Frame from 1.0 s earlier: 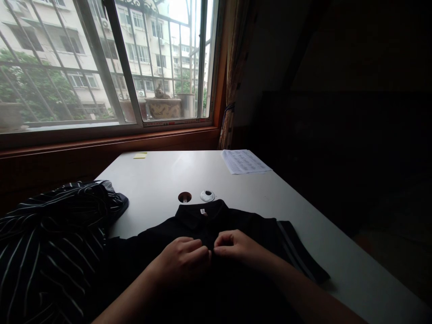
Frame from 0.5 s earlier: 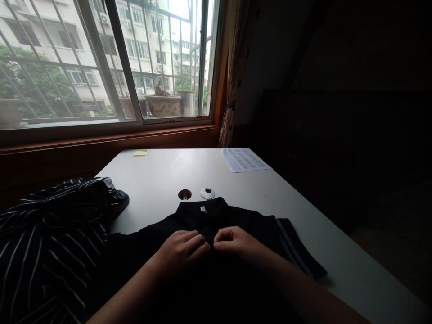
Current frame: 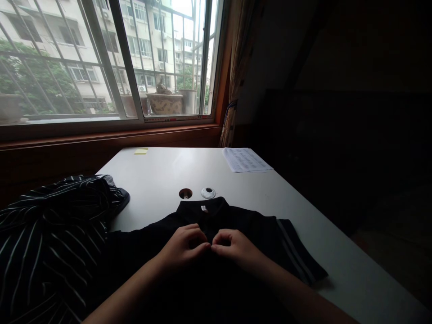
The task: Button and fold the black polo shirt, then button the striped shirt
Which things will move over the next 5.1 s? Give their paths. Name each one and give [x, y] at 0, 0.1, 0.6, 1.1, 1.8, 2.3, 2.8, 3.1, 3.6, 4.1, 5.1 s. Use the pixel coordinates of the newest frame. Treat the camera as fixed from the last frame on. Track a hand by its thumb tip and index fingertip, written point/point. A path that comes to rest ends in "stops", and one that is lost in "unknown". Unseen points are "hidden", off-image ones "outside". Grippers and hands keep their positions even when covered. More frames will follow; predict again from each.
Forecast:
left hand: [209, 245]/[207, 248] [210, 246]/[207, 248] [209, 248]/[205, 249] [206, 246]/[206, 247] [206, 247]/[204, 248] [204, 246]/[204, 247] [204, 246]/[203, 248] [203, 247]/[202, 248] [201, 237]/[198, 239] [204, 256]/[212, 251] [200, 253]/[209, 252]
right hand: [213, 249]/[214, 249] [212, 249]/[214, 251] [211, 249]/[214, 253] [209, 250]/[213, 251] [209, 251]/[212, 252] [210, 249]/[213, 252] [210, 248]/[213, 251] [210, 249]/[212, 251] [217, 237]/[216, 235] [220, 234]/[215, 225] [221, 233]/[216, 223]

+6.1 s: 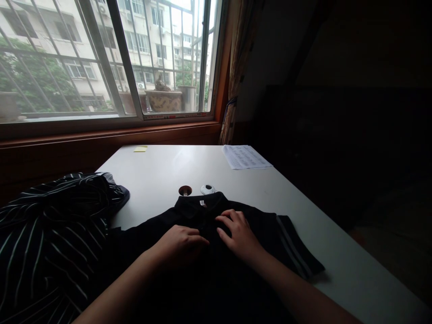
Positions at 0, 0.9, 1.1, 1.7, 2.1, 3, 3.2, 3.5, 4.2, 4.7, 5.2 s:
left hand: [199, 247]/[210, 247] [197, 241]/[209, 238] [198, 241]/[210, 234] [190, 230]/[200, 222] [190, 230]/[199, 224] [190, 230]/[200, 222] [191, 230]/[200, 222] [190, 230]/[200, 222] [199, 232]/[203, 228] [198, 231]/[199, 231] [198, 231]/[199, 230]
right hand: [220, 229]/[215, 220] [220, 229]/[215, 220] [220, 229]/[216, 220] [220, 229]/[216, 220] [220, 229]/[215, 220] [220, 229]/[215, 220] [220, 229]/[215, 221] [221, 229]/[221, 228] stops

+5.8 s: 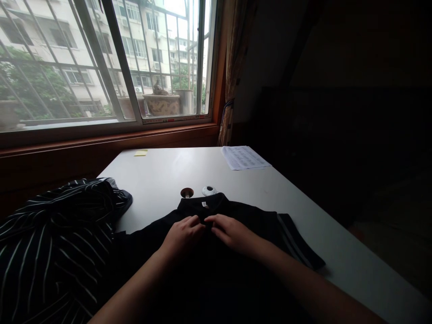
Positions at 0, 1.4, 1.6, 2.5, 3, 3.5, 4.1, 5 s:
right hand: [214, 230]/[205, 222] [217, 225]/[211, 226] [217, 226]/[211, 226] [211, 228]/[210, 228] stops

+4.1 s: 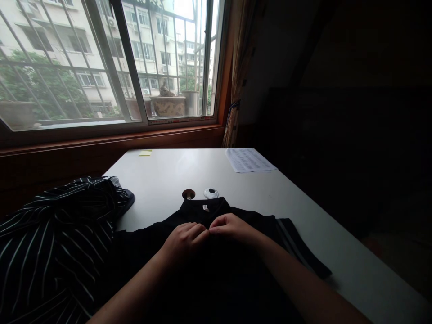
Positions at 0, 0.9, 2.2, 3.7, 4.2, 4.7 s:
black polo shirt: [211, 270] [211, 268] [208, 273] [208, 279] stops
right hand: [211, 232]/[210, 233] [210, 233]/[209, 234] [208, 242]/[211, 235] [210, 237]/[211, 239] stops

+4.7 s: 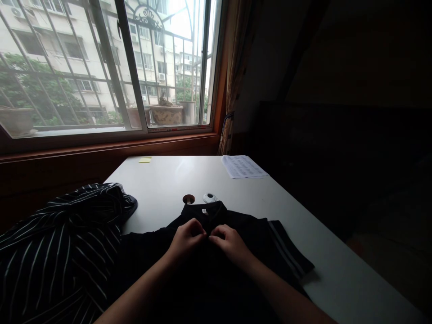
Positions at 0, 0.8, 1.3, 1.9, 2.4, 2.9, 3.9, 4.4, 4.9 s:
left hand: [207, 234]/[204, 233] [208, 233]/[205, 233] [209, 234]/[206, 233] [209, 235]/[208, 237] [208, 235]/[206, 237] [208, 235]/[207, 237] [207, 234]/[206, 237] [202, 232]/[202, 234] [195, 231]/[202, 228]
right hand: [211, 237]/[212, 239] [212, 236]/[212, 239] [212, 236]/[212, 239] [212, 236]/[213, 241] [212, 237]/[212, 241] [212, 236]/[213, 240] [213, 236]/[213, 239] [216, 230]/[212, 231] [211, 245]/[204, 231]

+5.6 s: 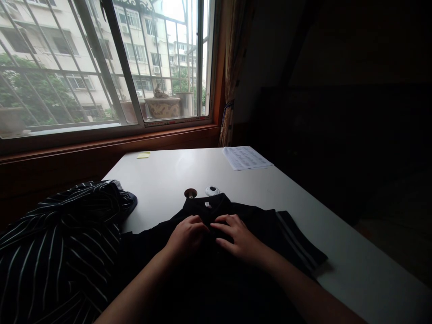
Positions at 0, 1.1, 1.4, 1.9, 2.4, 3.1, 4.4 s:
black polo shirt: [213, 268] [212, 270] [211, 272] [213, 269] [216, 265] [219, 262] [218, 254]
left hand: [199, 233]/[210, 235] [200, 230]/[209, 217] [200, 227]/[206, 212] [200, 227]/[207, 216] [201, 224]/[206, 219] [207, 214]/[207, 213] [206, 214]/[208, 214]
right hand: [219, 242]/[210, 226] [222, 227]/[214, 213] [215, 227]/[208, 210] [220, 222]/[215, 220] [218, 220]/[215, 219] [220, 219]/[216, 219] [225, 215]/[220, 215]

